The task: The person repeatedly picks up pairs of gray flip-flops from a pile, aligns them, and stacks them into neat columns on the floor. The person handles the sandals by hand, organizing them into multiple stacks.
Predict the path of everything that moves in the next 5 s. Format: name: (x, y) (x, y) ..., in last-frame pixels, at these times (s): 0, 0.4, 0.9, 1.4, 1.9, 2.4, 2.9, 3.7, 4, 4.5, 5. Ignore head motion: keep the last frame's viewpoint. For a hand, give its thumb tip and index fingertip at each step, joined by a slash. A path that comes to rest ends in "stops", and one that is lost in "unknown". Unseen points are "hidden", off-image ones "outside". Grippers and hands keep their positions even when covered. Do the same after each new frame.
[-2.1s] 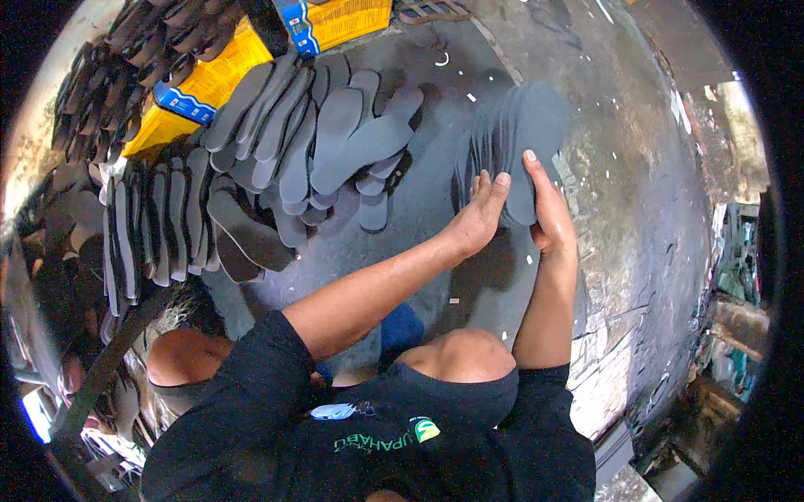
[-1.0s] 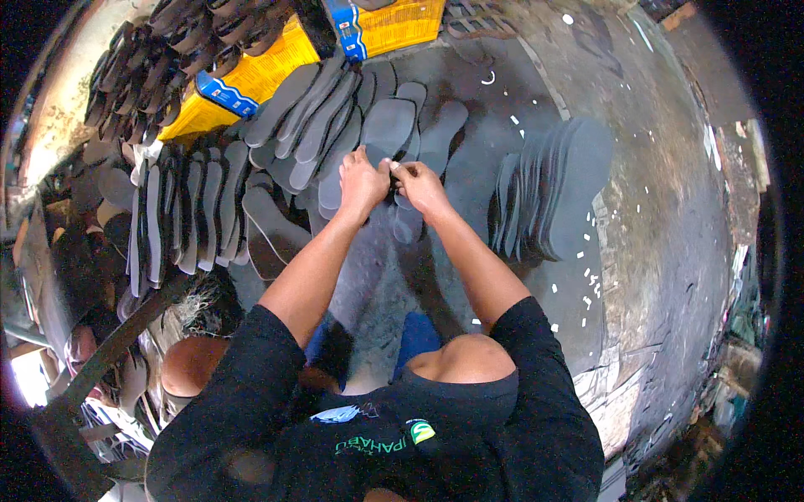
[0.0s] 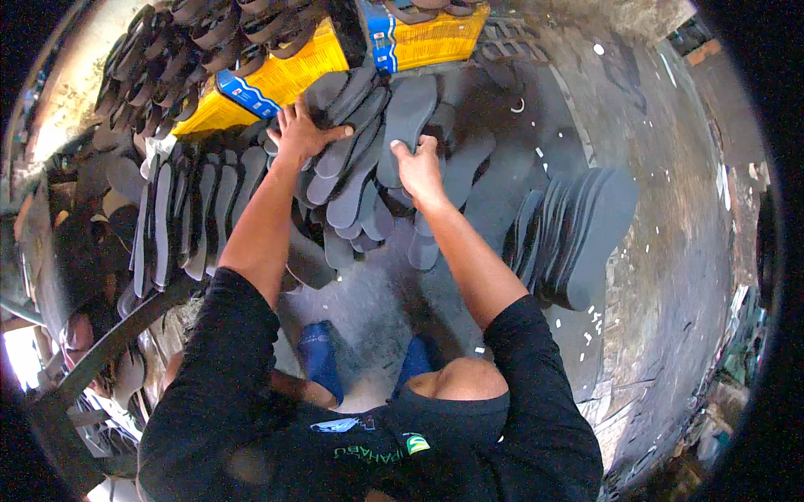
bunch of gray soles: (407, 125) (414, 118) (439, 116) (445, 145) (495, 147) (467, 157) (492, 165) (480, 101) (449, 121) (439, 141) (635, 218)
left hand: (350, 134)/(296, 96) (366, 140)/(331, 109) (382, 147)/(373, 132) (395, 141)/(391, 153) (429, 161)/(388, 142) (429, 164)/(397, 152) (435, 188)/(408, 156) (478, 182)/(433, 84) (451, 196)/(411, 98) (455, 208)/(434, 137) (641, 236)/(597, 189)
right hand: (394, 142)/(414, 138) (402, 139)/(429, 133) (432, 134)/(451, 132) (428, 162)/(458, 162) (474, 161)/(500, 163) (458, 166)/(464, 171) (487, 181)/(487, 184) (444, 185)/(452, 146) (425, 182)/(469, 125) (427, 190)/(463, 139) (658, 214)/(621, 204)

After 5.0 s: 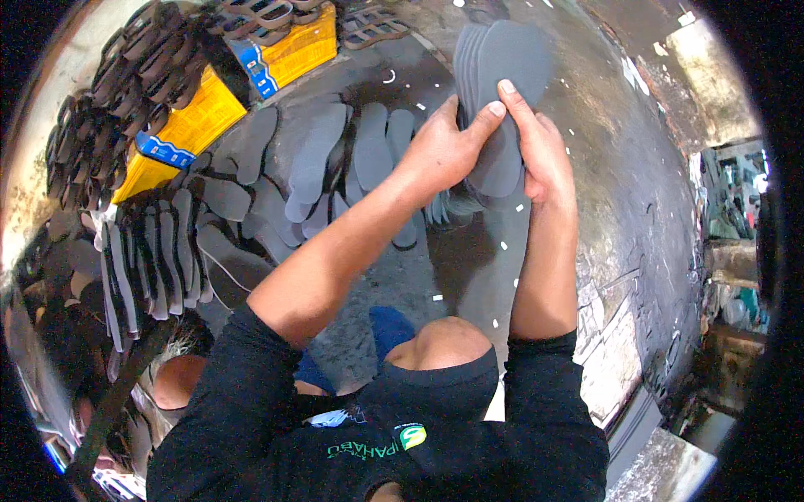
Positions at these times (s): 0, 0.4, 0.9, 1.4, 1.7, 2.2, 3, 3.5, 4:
bunch of gray soles: (501, 103) (495, 126) (492, 126) (501, 125) stops
thick stack of gray soles: (317, 157) (317, 157) (317, 157) (317, 157) (322, 144) (305, 145) (308, 154) (270, 161) (270, 161)
gray flip-flop sole: hidden hidden hidden hidden hidden hidden hidden (257, 163) (186, 218)
gray flip-flop sole: hidden hidden hidden hidden hidden hidden hidden (271, 160) (200, 216)
left hand: (501, 107)/(464, 101) (494, 114)/(444, 116) (474, 105)/(440, 113) (347, 120)/(327, 122) (325, 152)/(292, 157) (315, 158)/(286, 166) (319, 159)/(284, 157) (265, 170)/(254, 173) (191, 234)/(173, 224)
right hand: (507, 82)/(489, 102) (513, 98)/(498, 120) (497, 91)/(540, 84) (357, 136)/(374, 120) (357, 171)/(388, 151) (352, 176)/(393, 146) (370, 145)/(395, 137) (284, 187)/(290, 164) (247, 221)/(231, 186)

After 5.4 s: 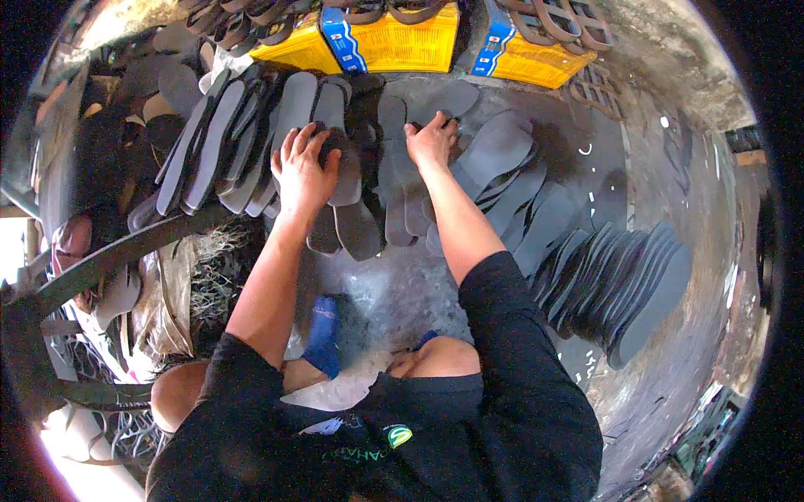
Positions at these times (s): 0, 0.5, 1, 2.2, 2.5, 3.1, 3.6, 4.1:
thick stack of gray soles: (490, 157) (490, 157) (482, 187) (503, 190) (516, 192) (533, 267) (519, 297) (529, 258)
gray flip-flop sole: (447, 109) (478, 118) (487, 159) hidden hidden hidden hidden hidden
left hand: (335, 153)/(324, 132) (399, 159)/(391, 142) (428, 178)/(384, 159) (497, 157)/(484, 163) (511, 175)/(497, 177) (492, 288)/(519, 194) (481, 320)/(507, 230) (496, 236)/(478, 197)
right hand: (409, 130)/(445, 114) (460, 144)/(488, 132) (470, 186)/(490, 171) (501, 169)/(511, 177) (499, 190)/(528, 176) (478, 288)/(552, 238) (494, 299)/(495, 268) (522, 258)/(515, 242)

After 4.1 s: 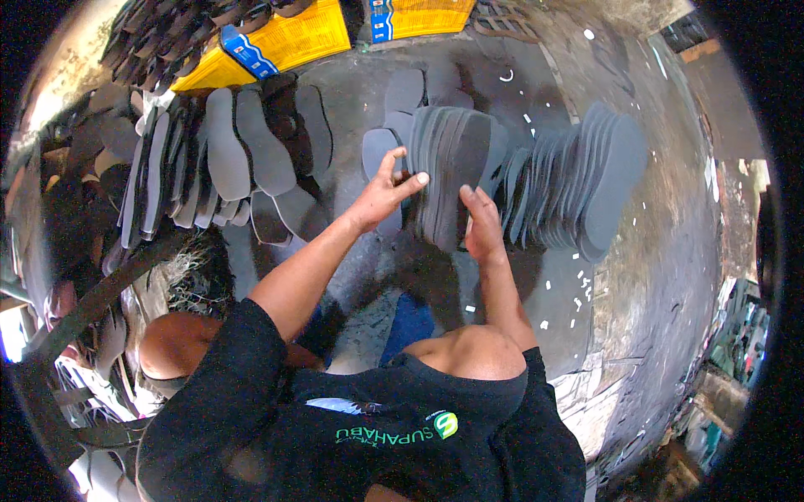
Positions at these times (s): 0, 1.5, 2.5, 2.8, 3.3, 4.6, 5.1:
thick stack of gray soles: (450, 173) (428, 156) (479, 155) (463, 147) (451, 157) (504, 130) (480, 116)
left hand: (427, 174)/(405, 148) (387, 156)/(398, 146) (397, 147)/(383, 141) (405, 156)/(386, 149) (403, 155)/(395, 154) (439, 141)/(421, 127) (398, 117)/(384, 110)
right hand: (461, 187)/(452, 176) (458, 162)/(448, 156) (468, 160)/(492, 149) (465, 159)/(464, 156) (453, 172)/(453, 170) (485, 141)/(520, 132) (467, 118)/(478, 115)

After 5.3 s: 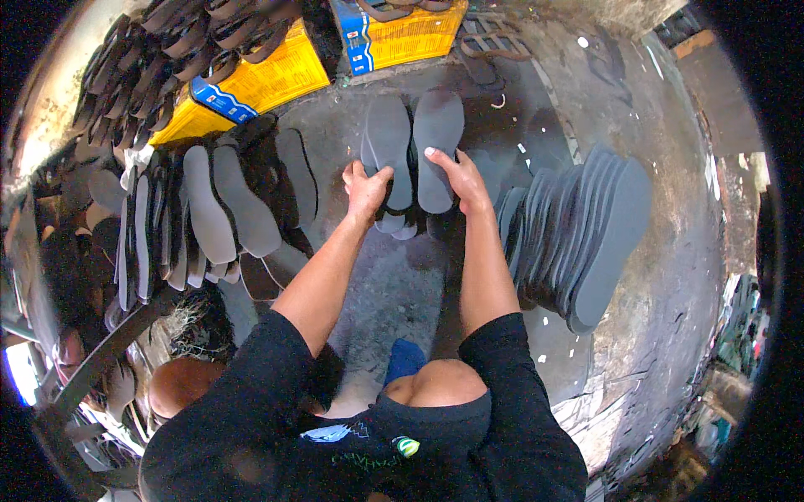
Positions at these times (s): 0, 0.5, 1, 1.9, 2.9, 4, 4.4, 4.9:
thick stack of gray soles: (436, 148) (437, 156) (425, 158) (411, 190) (399, 174) (400, 157) (418, 167) (432, 178)
left hand: (390, 171)/(365, 164) (371, 160)/(350, 166) (373, 153)/(371, 149) (361, 198)/(312, 188) (404, 186)/(365, 170) (358, 163)/(381, 172) (388, 176)/(395, 190) (412, 172)/(386, 170)
right hand: (428, 154)/(443, 149) (427, 161)/(441, 164) (415, 157)/(436, 156) (400, 199)/(410, 190) (451, 207)/(481, 184) (387, 192)/(424, 145) (418, 185)/(463, 143) (447, 189)/(495, 158)

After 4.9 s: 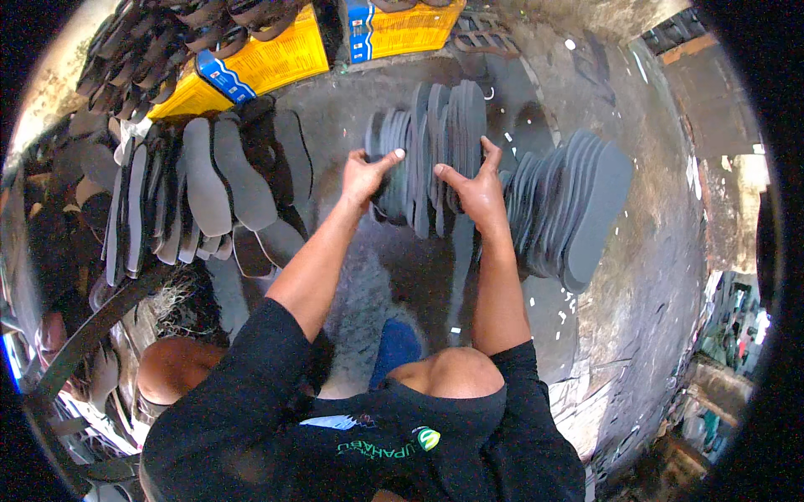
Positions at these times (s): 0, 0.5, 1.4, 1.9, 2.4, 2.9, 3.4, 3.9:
thick stack of gray soles: (427, 159) (407, 178) (408, 131) (406, 138) (404, 163) (402, 164) (415, 126) (408, 152)
left hand: (408, 154)/(381, 154) (378, 166)/(346, 155) (378, 161)/(342, 117) (373, 144)/(338, 129) (404, 199)/(350, 142) (385, 181)/(342, 141) (387, 156)/(353, 119) (385, 158)/(348, 136)
right hand: (443, 168)/(487, 143) (424, 177)/(455, 168) (426, 167)/(463, 140) (433, 151)/(471, 151) (418, 178)/(461, 166) (418, 178)/(458, 169) (430, 165)/(469, 143) (428, 161)/(461, 160)

